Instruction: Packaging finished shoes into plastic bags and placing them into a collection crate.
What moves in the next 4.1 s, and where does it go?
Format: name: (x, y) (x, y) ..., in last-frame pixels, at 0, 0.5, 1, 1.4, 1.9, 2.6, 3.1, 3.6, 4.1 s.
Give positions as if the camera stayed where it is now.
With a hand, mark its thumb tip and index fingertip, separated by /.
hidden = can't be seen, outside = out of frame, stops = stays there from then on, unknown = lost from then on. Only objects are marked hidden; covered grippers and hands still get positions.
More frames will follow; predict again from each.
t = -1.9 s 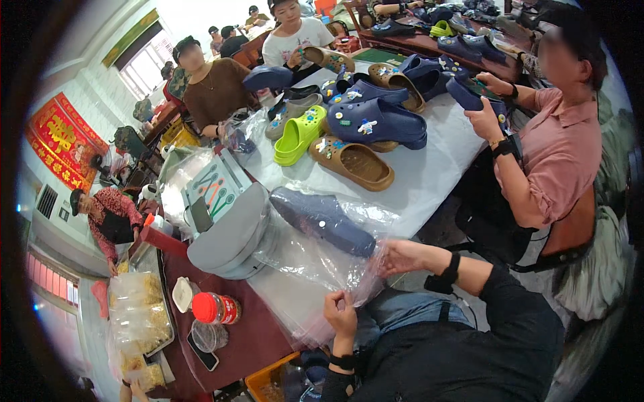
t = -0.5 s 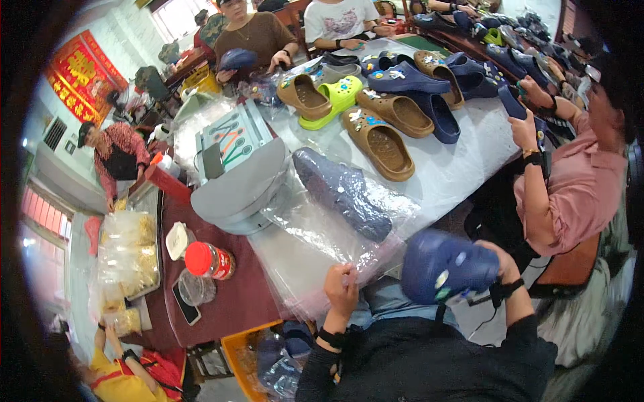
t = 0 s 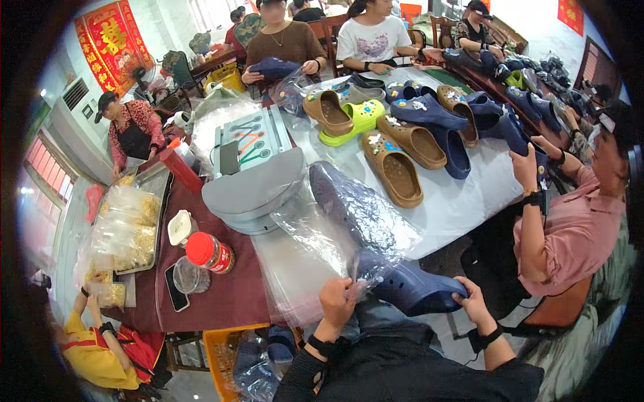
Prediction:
navy clog with charms: (352, 208) (352, 208) (352, 208) (359, 219) (354, 215) (357, 227) (345, 238) (306, 258) (319, 229)
navy clog with charms: (413, 286) (393, 270) (360, 264) (332, 243) (332, 239) (340, 248) (345, 259) (257, 244) (271, 257)
clear plastic bag: (344, 223) (339, 226) (341, 234) (341, 237) (342, 232) (340, 240) (329, 239) (291, 248) (289, 235)
left hand: (356, 283)/(350, 284) (361, 284)/(356, 289) (344, 288)/(341, 288) (350, 294)/(350, 295) (346, 293)/(344, 296) (354, 304)/(353, 299) (354, 307)/(344, 289) (342, 316)/(311, 289) (341, 320)/(290, 299)
right hand: (450, 298)/(452, 282) (431, 301)/(436, 282) (391, 321)/(396, 286) (371, 291)/(366, 265) (369, 299)/(377, 275) (375, 279)/(373, 264) (414, 254)/(410, 253) (370, 261)/(357, 263) (358, 283)/(350, 270)

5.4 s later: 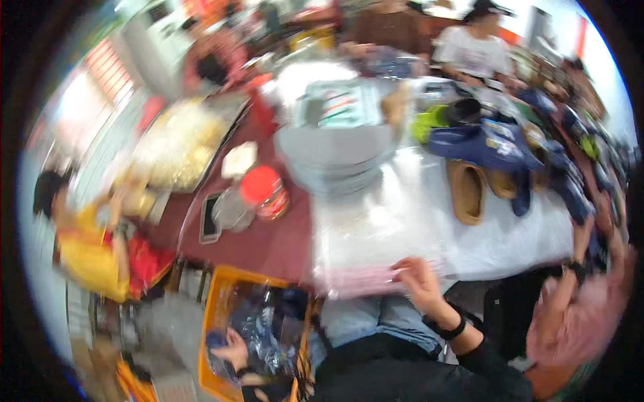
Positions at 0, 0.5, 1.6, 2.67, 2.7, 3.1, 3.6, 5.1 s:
navy clog with charms: (229, 352) hidden hidden hidden hidden hidden hidden (217, 384)
clear plastic bag: (252, 337) hidden hidden hidden hidden hidden hidden (231, 365)
navy clog with rabbit and lifebuoy charms: (481, 147) (481, 147) (481, 147) (481, 147) (481, 147) (481, 147) (465, 143) (463, 225)
left hand: (210, 347)/(213, 343) (340, 271)/(337, 254) (362, 264)/(361, 247) (364, 264)/(363, 247) (364, 264)/(363, 246) (364, 264)/(363, 247) (366, 264)/(365, 247) (344, 282)/(345, 262)
right hand: (395, 278)/(392, 267) (395, 260)/(398, 246) (422, 241)/(430, 227) (425, 242)/(432, 228) (425, 242)/(432, 228) (442, 225)/(447, 207) (441, 160)/(452, 148) (476, 248)/(468, 233)

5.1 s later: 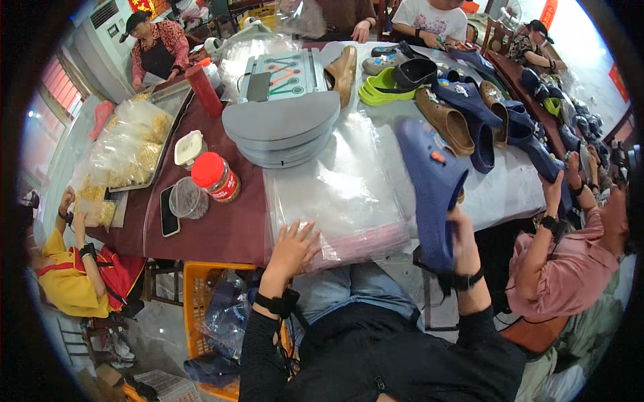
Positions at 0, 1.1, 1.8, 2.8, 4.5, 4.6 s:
navy clog with rabbit and lifebuoy charms: (433, 186) (393, 280) (390, 282) (370, 229) (363, 210) (371, 211)
clear plastic bag: (337, 196) (350, 202) (345, 187) (338, 208) (340, 184) (361, 191)
left hand: (318, 249)/(318, 230) (308, 214)/(302, 213) (324, 226)/(319, 223) (369, 253)/(372, 248) (354, 246)/(354, 217) (353, 249)/(355, 221)
right hand: (447, 208)/(438, 193) (437, 294)/(414, 264) (431, 293)/(408, 263) (395, 277)/(391, 243) (385, 250)/(395, 222) (376, 247)/(388, 219)

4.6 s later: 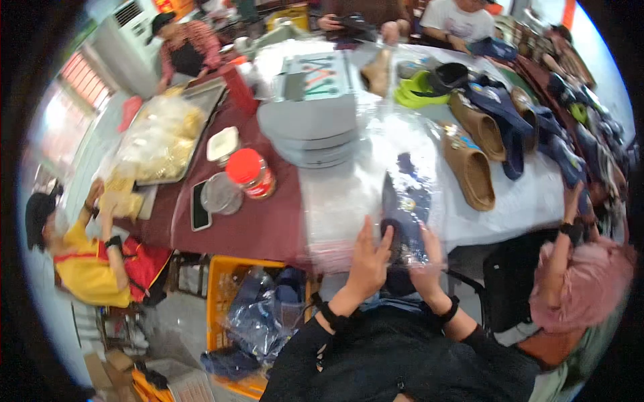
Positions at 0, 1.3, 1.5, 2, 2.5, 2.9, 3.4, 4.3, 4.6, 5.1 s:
navy clog with rabbit and lifebuoy charms: (406, 216) (344, 216) (347, 215) (379, 214) (385, 214) (385, 206) (375, 199) (375, 192) stops
clear plastic bag: (394, 196) (349, 192) (362, 199) (402, 207) (402, 210) (401, 206) (392, 200) (394, 193) stops
left hand: (385, 253)/(390, 226) (331, 252)/(345, 237) (328, 256)/(333, 241) (363, 254)/(348, 234) (370, 253)/(357, 227) (370, 255)/(373, 231) (381, 261)/(378, 236) (372, 252)/(358, 228) (372, 250)/(356, 226) (375, 249)/(355, 222)
right hand: (408, 252)/(421, 225) (366, 292)/(370, 231) (365, 283)/(375, 228) (394, 277)/(406, 227) (383, 296)/(398, 238) (393, 277)/(403, 229) (387, 277)/(391, 235) (455, 219)/(447, 210) (459, 217)/(448, 210) (438, 225)/(440, 219)

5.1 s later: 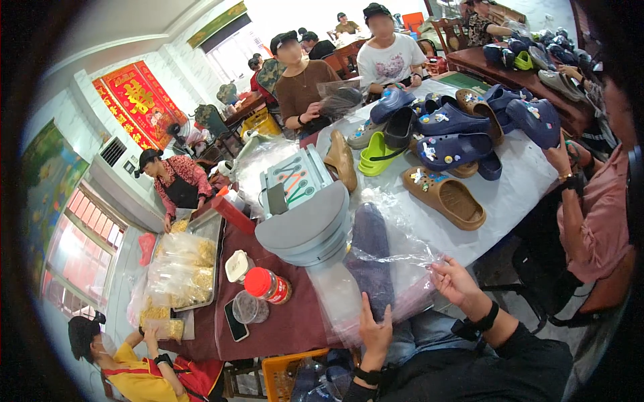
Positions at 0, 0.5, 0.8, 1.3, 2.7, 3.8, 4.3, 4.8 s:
navy clog with rabbit and lifebuoy charms: (369, 259) (369, 253) (373, 248) (368, 255) (377, 251) (378, 245) (366, 260) (378, 247)
clear plastic bag: (387, 256) (389, 251) (395, 248) (389, 247) (389, 237) (387, 237) (388, 246) (393, 246)
navy clog with white and pink charms: (533, 121) (533, 121) (533, 121) (533, 121) hidden hidden (419, 151) (440, 210)
navy clog with round charms: (453, 151) (453, 151) (453, 151) (450, 153) hidden hidden (414, 167) (414, 167)
left hand: (390, 308)/(363, 293) (389, 296)/(364, 281) (391, 296)/(364, 282) (386, 305)/(356, 294) (404, 286)/(374, 272) (407, 283)/(377, 267) (390, 303)/(360, 293) (393, 296)/(367, 283)
right hand: (437, 263)/(439, 255) (445, 258)/(447, 239) (466, 208)/(468, 196) (450, 158)/(457, 148) (248, 264)/(237, 254) (209, 358)/(203, 376) (410, 147)/(378, 163) (455, 197)/(430, 209)

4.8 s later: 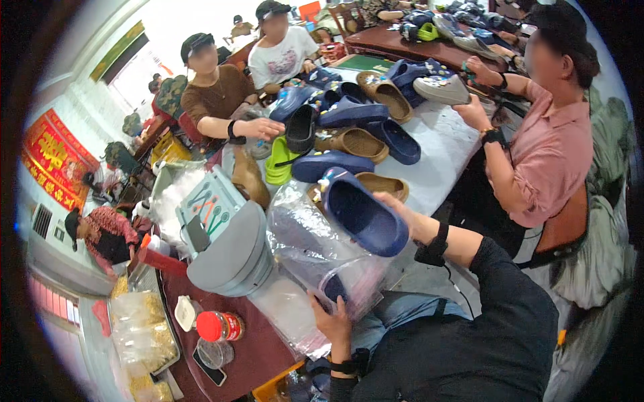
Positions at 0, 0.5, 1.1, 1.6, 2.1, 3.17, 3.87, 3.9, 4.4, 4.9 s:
navy clog with rabbit and lifebuoy charms: (310, 256) (306, 259) (306, 263) (302, 254) (306, 258) (305, 271) (296, 289) (295, 290) (280, 396) outside
clear plastic bag: (324, 251) (320, 253) (323, 262) (323, 251) (326, 256) (333, 264) (310, 273) (308, 278) (293, 376) outside
navy clog with white and pink charms: (360, 211) (319, 153) (291, 183) stops
dark navy clog: (395, 141) (395, 141) (393, 140) (402, 161) (399, 268) (344, 264) (325, 278) (323, 277) (311, 365) outside
left hand: (341, 298)/(312, 294) (336, 306)/(306, 303) (335, 301)/(304, 296) (337, 285)/(306, 279) (355, 287)/(321, 282) (362, 310)/(332, 298) (312, 323)/(302, 325) (300, 327)/(296, 330) outside outside
right hand: (373, 191)/(350, 209) (328, 152)/(319, 159) (402, 167)/(406, 149) (456, 175)/(443, 174) (454, 286)/(440, 278) (375, 301)/(373, 284) (342, 250)/(348, 253) (335, 250)/(343, 255) (345, 333)/(354, 337) (366, 305)/(366, 312)

